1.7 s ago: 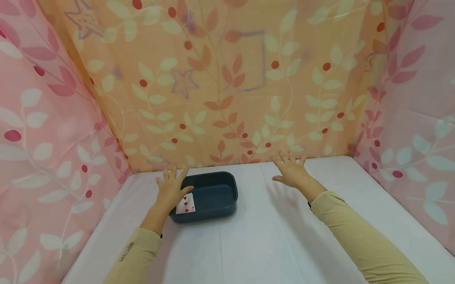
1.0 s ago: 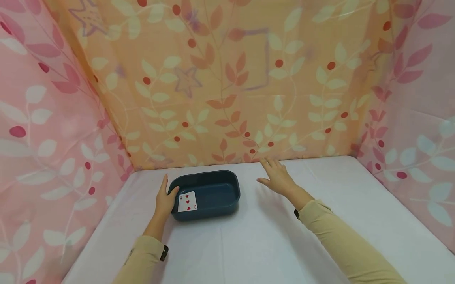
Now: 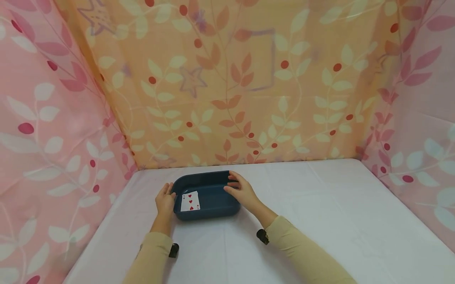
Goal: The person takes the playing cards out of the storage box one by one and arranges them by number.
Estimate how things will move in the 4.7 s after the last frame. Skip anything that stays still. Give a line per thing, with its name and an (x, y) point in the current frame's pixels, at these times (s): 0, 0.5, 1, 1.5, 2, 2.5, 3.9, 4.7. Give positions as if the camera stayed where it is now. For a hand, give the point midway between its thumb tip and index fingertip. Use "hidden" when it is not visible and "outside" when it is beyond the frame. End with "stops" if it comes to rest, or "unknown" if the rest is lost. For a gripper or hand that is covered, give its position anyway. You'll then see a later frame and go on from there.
three of hearts playing card: (191, 202) (191, 202) (191, 202) (191, 202) (188, 203) (186, 203) (216, 185) (232, 176)
right hand: (226, 181) (209, 184) (195, 195) (192, 200) (191, 203) (188, 201) (220, 179) (237, 171)

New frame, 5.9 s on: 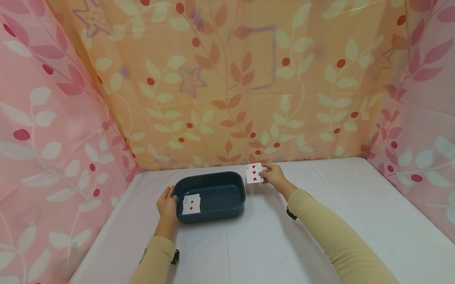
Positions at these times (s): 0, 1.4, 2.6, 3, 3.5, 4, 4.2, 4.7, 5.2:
three of hearts playing card: (254, 173) (256, 182) stops
right hand: (260, 169) (264, 179) (255, 168) (240, 171) (226, 179) (211, 189) (205, 193) (194, 204) (196, 207)

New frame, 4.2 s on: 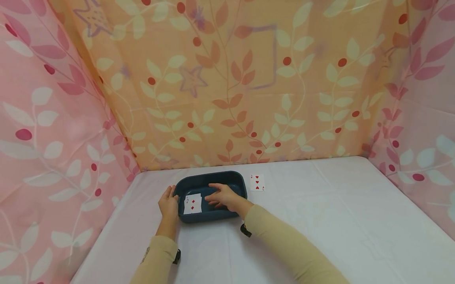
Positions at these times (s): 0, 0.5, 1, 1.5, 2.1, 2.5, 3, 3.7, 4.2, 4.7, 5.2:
three of diamonds playing card: (193, 206) (193, 206) (193, 206) (192, 206) (191, 205) (193, 197) (204, 190) (215, 187) (225, 185) (235, 184) (245, 181)
right hand: (206, 192) (195, 203) (198, 207) (197, 206) (195, 202) (197, 191) (209, 184) (221, 180) (230, 178) (241, 178) (251, 174)

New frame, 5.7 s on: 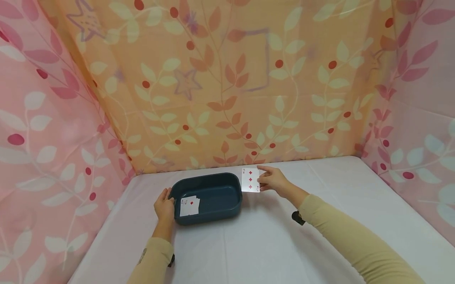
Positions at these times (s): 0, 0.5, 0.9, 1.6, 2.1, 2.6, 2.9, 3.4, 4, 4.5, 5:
three of diamonds playing card: (250, 180) (258, 179) (263, 179) (271, 178) (275, 179) (277, 181) (276, 181) stops
right hand: (257, 174) (265, 173) (270, 173) (278, 173) (282, 174) (285, 176) stops

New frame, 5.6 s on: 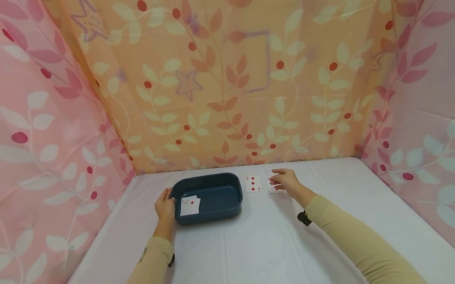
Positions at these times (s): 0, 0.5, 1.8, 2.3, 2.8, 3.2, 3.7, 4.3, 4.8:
right hand: (272, 174) (256, 176) (222, 185) (212, 190) (202, 195) (195, 203) (193, 207) (195, 207) (193, 203)

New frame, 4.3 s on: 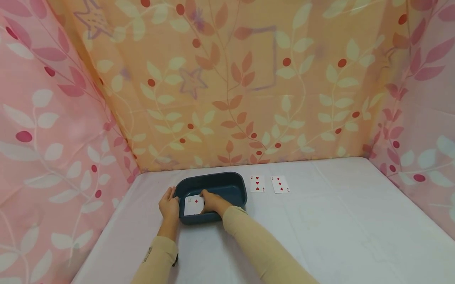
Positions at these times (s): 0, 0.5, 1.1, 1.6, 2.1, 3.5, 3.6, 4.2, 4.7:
two of diamonds playing card: (195, 206) (193, 204) (196, 195) (204, 191) (216, 191) (237, 188) (239, 187) (248, 189) (255, 190)
right hand: (198, 207) (197, 202) (199, 191) (208, 187) (220, 187) (241, 184) (243, 183) (253, 184) (260, 186)

